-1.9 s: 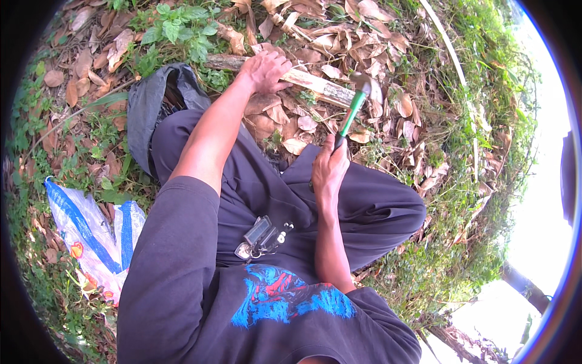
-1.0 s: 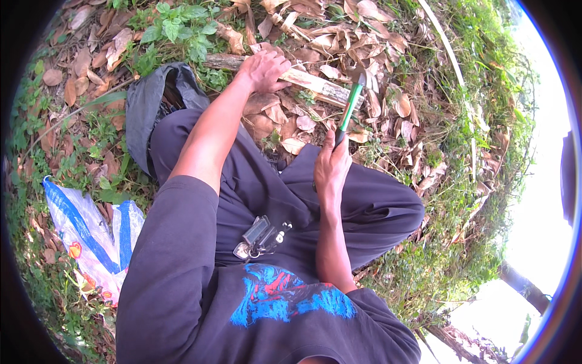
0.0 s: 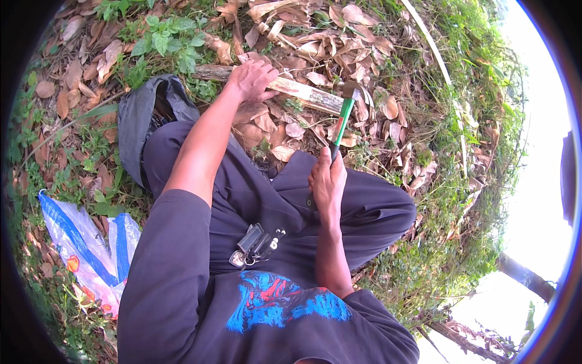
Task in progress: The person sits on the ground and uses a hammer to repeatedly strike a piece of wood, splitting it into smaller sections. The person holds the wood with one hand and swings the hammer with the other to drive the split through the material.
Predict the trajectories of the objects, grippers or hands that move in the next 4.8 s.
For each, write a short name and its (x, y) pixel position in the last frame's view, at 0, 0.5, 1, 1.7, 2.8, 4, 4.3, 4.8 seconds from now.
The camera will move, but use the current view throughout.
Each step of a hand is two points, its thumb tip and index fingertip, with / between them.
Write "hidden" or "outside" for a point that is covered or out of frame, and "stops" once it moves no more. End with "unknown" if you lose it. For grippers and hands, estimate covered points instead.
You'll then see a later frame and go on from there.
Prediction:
green-handled claw hammer: (344, 120) (340, 139) (336, 141) (332, 140) (334, 141) (332, 138) (331, 138) (337, 142)
left hand: (275, 93)/(273, 72) (325, 59)/(322, 58) (332, 56)/(324, 60) (319, 57)/(316, 57) (324, 55)/(319, 60) (309, 57)/(310, 56) (271, 67)/(273, 69) (277, 74)/(279, 72)
right hand: (325, 148)/(319, 161) (328, 158)/(323, 171) (323, 161)/(318, 173) (321, 160)/(314, 172) (324, 157)/(318, 169) (320, 151)/(312, 162) (319, 150)/(310, 160) (325, 151)/(316, 162)

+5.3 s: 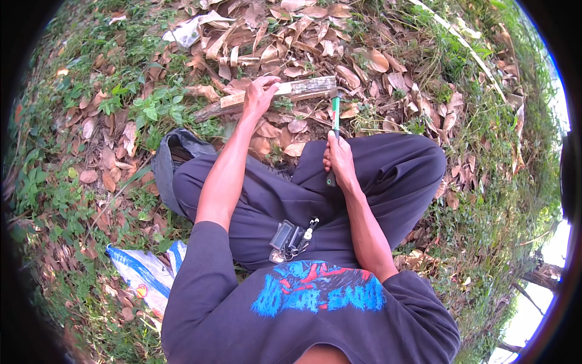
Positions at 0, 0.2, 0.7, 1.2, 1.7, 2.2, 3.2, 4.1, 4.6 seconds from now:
green-handled claw hammer: (336, 117) (334, 117) (334, 116) (334, 117) (334, 117) (334, 117) (308, 79) stops
right hand: (331, 132)/(329, 146) (329, 132)/(328, 146) (329, 132)/(328, 147) (330, 132)/(328, 147) (329, 131)/(327, 146) (328, 131)/(326, 147) (287, 96)/(296, 103) (280, 94)/(292, 100) (280, 92)/(293, 99)

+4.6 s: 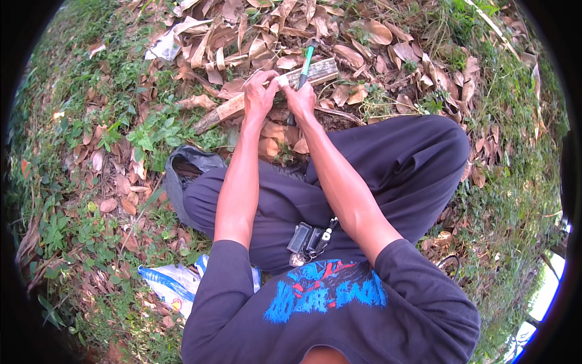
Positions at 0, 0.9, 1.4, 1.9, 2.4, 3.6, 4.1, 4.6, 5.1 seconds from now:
green-handled claw hammer: (306, 66) (308, 66) (330, 83) (304, 93) (304, 94) (302, 90) (306, 87) (298, 91) (305, 92)
right hand: (279, 84)/(295, 89) (283, 85)/(297, 90) (317, 104)/(322, 117) (305, 116)/(315, 121) (306, 119)/(318, 122) (305, 117)/(316, 118) (306, 117)/(317, 117) (301, 117)/(313, 119) (304, 121)/(317, 122)

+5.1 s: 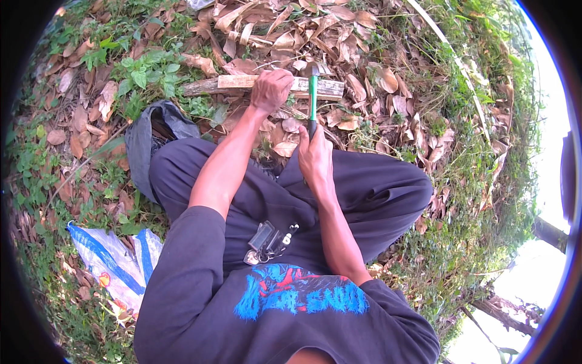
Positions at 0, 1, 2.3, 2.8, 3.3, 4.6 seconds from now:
green-handled claw hammer: (313, 102) (307, 101) (311, 108) (334, 121) (339, 123) (315, 95)
left hand: (294, 81)/(293, 80) (294, 82)/(292, 80) (291, 93)/(290, 71) (275, 96)/(272, 73) (271, 94)/(271, 70) (274, 84)/(267, 68)
right hand: (301, 127)/(310, 132) (298, 127)/(307, 130) (302, 134)/(311, 142) (321, 147)/(326, 155) (325, 148)/(328, 158) (305, 121)/(312, 126)

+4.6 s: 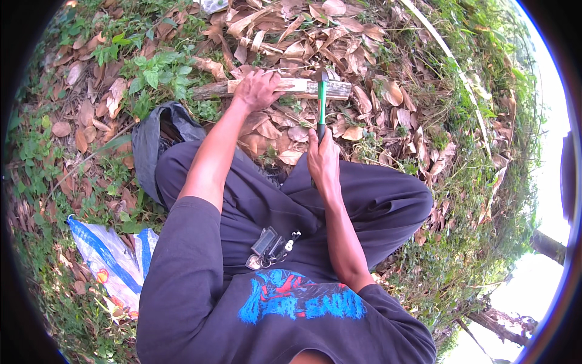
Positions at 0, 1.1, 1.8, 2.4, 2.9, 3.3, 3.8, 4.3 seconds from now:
green-handled claw hammer: (322, 106) (314, 110) (315, 108) (315, 107) (323, 105) (317, 111) (331, 115) (322, 108)

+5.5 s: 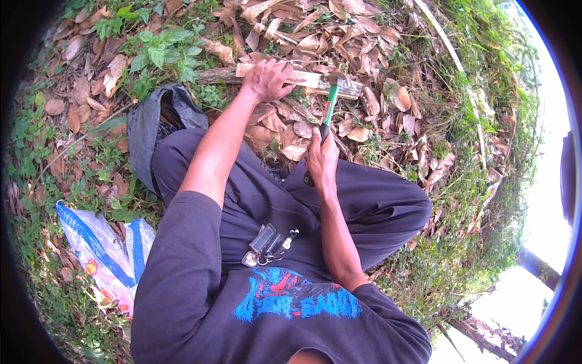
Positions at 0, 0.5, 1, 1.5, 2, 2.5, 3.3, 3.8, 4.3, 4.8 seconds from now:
green-handled claw hammer: (329, 107) (329, 107) (339, 115) (335, 109) (331, 107) (329, 106) (334, 113) (331, 108) (321, 108) (330, 102)
left hand: (292, 86)/(288, 67) (291, 87)/(287, 67) (292, 86)/(286, 67) (292, 87)/(286, 68) (292, 87)/(287, 67) (304, 85)/(312, 73) (311, 83)/(310, 80) stops
right hand: (315, 130)/(315, 137) (317, 128)/(319, 134) (327, 132)/(326, 143) (321, 129)/(320, 139) (317, 127)/(317, 137) (315, 127)/(316, 134) (320, 135)/(319, 146) (316, 131)/(319, 138) (312, 131)/(319, 137) (316, 126)/(321, 131)

